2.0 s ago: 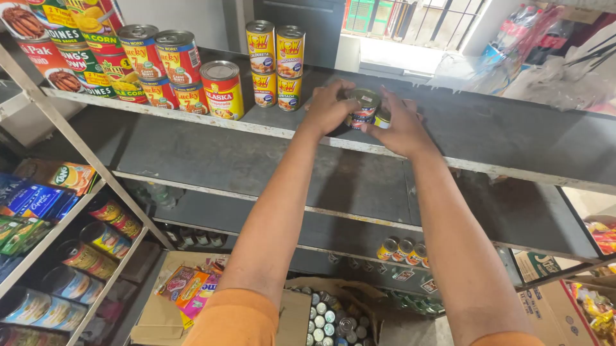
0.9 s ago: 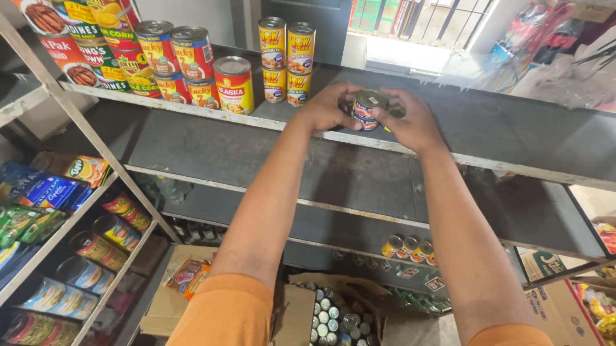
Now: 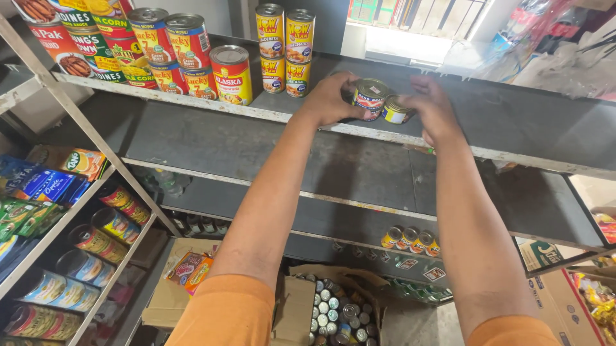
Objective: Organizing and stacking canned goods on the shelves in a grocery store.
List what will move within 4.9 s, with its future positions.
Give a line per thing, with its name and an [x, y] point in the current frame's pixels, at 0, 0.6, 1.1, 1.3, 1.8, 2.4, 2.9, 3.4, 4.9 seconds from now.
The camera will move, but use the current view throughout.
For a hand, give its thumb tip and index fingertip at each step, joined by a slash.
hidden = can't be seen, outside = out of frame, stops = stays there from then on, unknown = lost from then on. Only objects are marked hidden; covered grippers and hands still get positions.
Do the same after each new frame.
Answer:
small blue and yellow Reno can: [372, 93] [369, 96] [369, 95] [368, 97] [366, 93] [365, 90] [368, 88] [355, 95] [360, 98]
small blue and yellow Reno can: [367, 111] [368, 115] [368, 114] [366, 114] [363, 112] [364, 109] [364, 107] hidden [356, 118]
small blue and yellow Reno can: [397, 111] [416, 92] [427, 83] [428, 88] [422, 88] [416, 93] [392, 106] [394, 109] [396, 109]
left hand: [368, 119]/[362, 82] [369, 116]/[357, 90] [369, 118]/[358, 91] [373, 120]/[356, 90] [365, 103]/[351, 82] [373, 118]/[344, 77] [363, 117]/[347, 69] [359, 123]/[343, 72] [360, 106]/[356, 83]
right hand: [403, 99]/[411, 78] [430, 80]/[431, 75] [410, 93]/[435, 74] [403, 96]/[447, 78] [398, 97]/[437, 69] [395, 94]/[435, 74] [386, 122]/[381, 84] [391, 123]/[383, 86] [398, 122]/[383, 92]

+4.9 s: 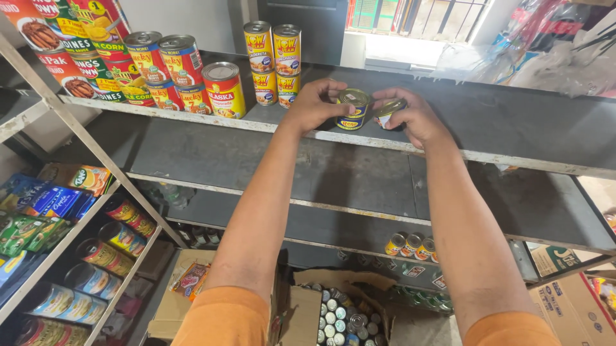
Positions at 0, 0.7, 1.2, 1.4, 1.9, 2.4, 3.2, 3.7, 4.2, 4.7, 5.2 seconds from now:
small blue and yellow Reno can: [353, 103] [354, 102] [352, 105] [354, 111] [354, 111] [357, 110] [357, 110] [357, 110] [357, 110] [357, 110] [364, 111]
small blue and yellow Reno can: [389, 111] [394, 101] [375, 88] [365, 95] [359, 96] [362, 95] [362, 95] [362, 95] [362, 95] [362, 95] [367, 97]
small blue and yellow Reno can: hidden hidden hidden hidden [328, 87] [335, 88] [335, 87] [356, 47] [382, 65] [373, 81] [372, 78]
left hand: [353, 111]/[349, 88] [355, 123]/[350, 90] [353, 126]/[344, 91] [354, 128]/[345, 92] [358, 128]/[353, 104] [329, 94]/[336, 75] [326, 100]/[330, 98] [340, 69]/[344, 61] [369, 82]/[370, 68] [381, 86]/[356, 57] [351, 90]/[353, 78]
right hand: [392, 124]/[376, 96] [410, 92]/[395, 83] [377, 96]/[385, 74] [366, 105]/[376, 76] [364, 106]/[370, 77] [404, 74]/[388, 77] [404, 74]/[381, 86] [406, 78]/[392, 72] [368, 99]/[393, 63] [364, 105]/[380, 79] [374, 93]/[388, 83]

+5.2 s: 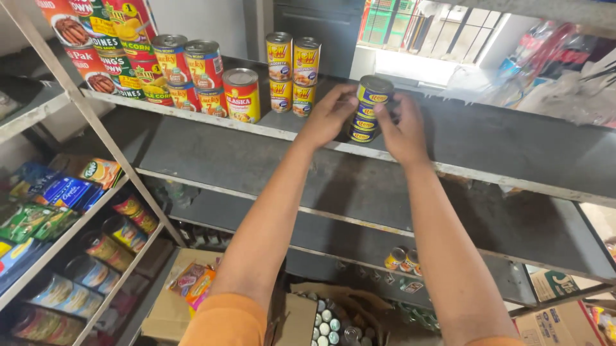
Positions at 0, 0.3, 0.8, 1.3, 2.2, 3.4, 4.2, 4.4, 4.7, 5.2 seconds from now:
left hand: [354, 102]/[357, 91] [353, 102]/[355, 89] [354, 107]/[356, 92] [355, 105]/[357, 93] [356, 105]/[356, 94] [348, 116]/[359, 96] [353, 126]/[358, 103] [359, 130]/[358, 104] stops
right hand: [376, 107]/[391, 97] [376, 106]/[391, 96] [375, 107]/[388, 99] [373, 108]/[388, 103] [376, 104]/[377, 93] [366, 127]/[371, 99] [370, 117]/[369, 100] [369, 117]/[369, 102] stops

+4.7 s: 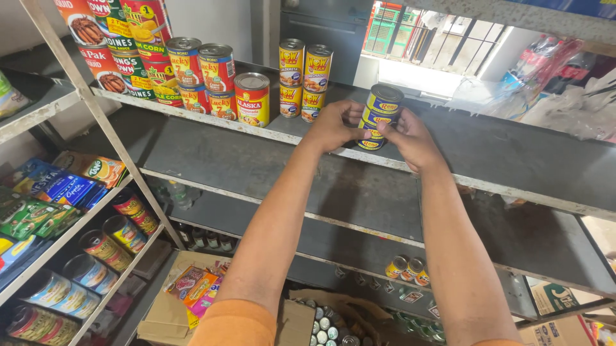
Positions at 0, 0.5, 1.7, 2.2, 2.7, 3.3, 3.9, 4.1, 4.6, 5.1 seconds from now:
small blue and yellow Reno can: [373, 134] [374, 135] [375, 132] [376, 126] [376, 124] [367, 125] [300, 120] [285, 116] [273, 114] [274, 114]
small blue and yellow Reno can: [371, 144] [370, 144] [370, 143] [370, 139] [371, 135] [364, 137] [299, 132] [284, 128] [271, 125] [273, 125]
small blue and yellow Reno can: [378, 119] [377, 120] [380, 117] [381, 114] [381, 110] [371, 112] [301, 105] [286, 101] [274, 99] [275, 100]
small blue and yellow Reno can: [385, 100] [384, 101] [387, 100] [388, 95] [387, 93] [377, 93] [302, 87] [285, 82] [273, 81] [275, 81]
left hand: [370, 136]/[368, 112] [370, 136]/[368, 113] [358, 130]/[368, 112] [360, 130]/[365, 112] [361, 128]/[362, 115] [360, 131]/[356, 116] [296, 135]/[290, 116] [281, 132]/[274, 117] [272, 131]/[259, 118] [270, 130]/[260, 120]
right hand: [379, 124]/[380, 109] [378, 124]/[382, 113] [370, 147]/[376, 110] [370, 142]/[379, 117] [370, 138]/[383, 121] [368, 141]/[375, 124] [308, 132]/[313, 118] [292, 130]/[301, 115] [279, 128]/[294, 112] [286, 117]/[304, 111]

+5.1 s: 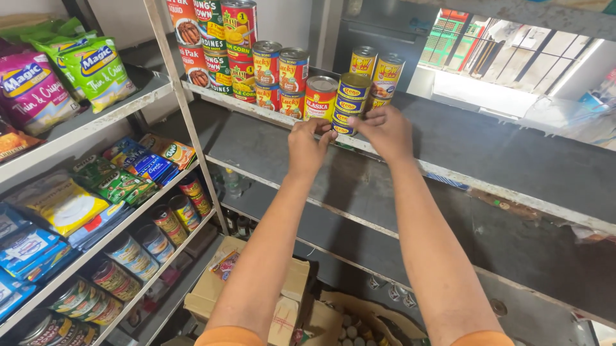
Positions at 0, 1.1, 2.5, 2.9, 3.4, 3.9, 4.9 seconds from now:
four tall yellow Wow Ulam cans: [375, 77] [379, 85] [401, 103] [395, 105] stops
left hand: [334, 134]/[327, 123] [386, 45]/[355, 30] [408, 67]/[394, 90] [403, 69]/[388, 89] [397, 93]/[384, 88] [394, 99]/[388, 58] [400, 98]/[385, 63]
right hand: [352, 122]/[370, 118] [370, 118]/[378, 93] [388, 125]/[393, 104] [385, 126]/[388, 108] [385, 124]/[388, 104] [384, 126]/[388, 103] [400, 115]/[407, 98]

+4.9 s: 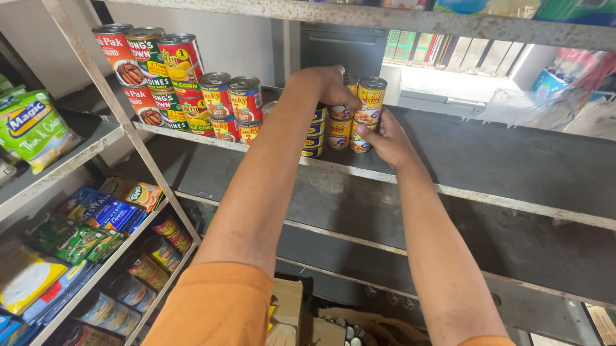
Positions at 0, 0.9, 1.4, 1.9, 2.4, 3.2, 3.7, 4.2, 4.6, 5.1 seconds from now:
four slim yellow and orange cans: [452, 293] [452, 293] [452, 293] [452, 293] [452, 293] [452, 293] [452, 297] [456, 319] [519, 223] [453, 153]
left hand: [352, 112]/[334, 77] [341, 112]/[335, 73] [342, 112]/[340, 71] [412, 153]/[418, 142] [434, 167]/[425, 147] [441, 309]/[437, 285] [451, 310]/[449, 277] [453, 327]/[455, 296] [523, 247]/[520, 205] [452, 170]/[447, 135]
right hand: [358, 127]/[364, 108] [352, 122]/[364, 108] [358, 118]/[368, 108] [426, 151]/[433, 130] [444, 175]/[451, 157] [480, 339]/[513, 320] [458, 311]/[472, 288] [468, 327]/[481, 305] [550, 252]/[576, 224] [471, 166]/[487, 144]

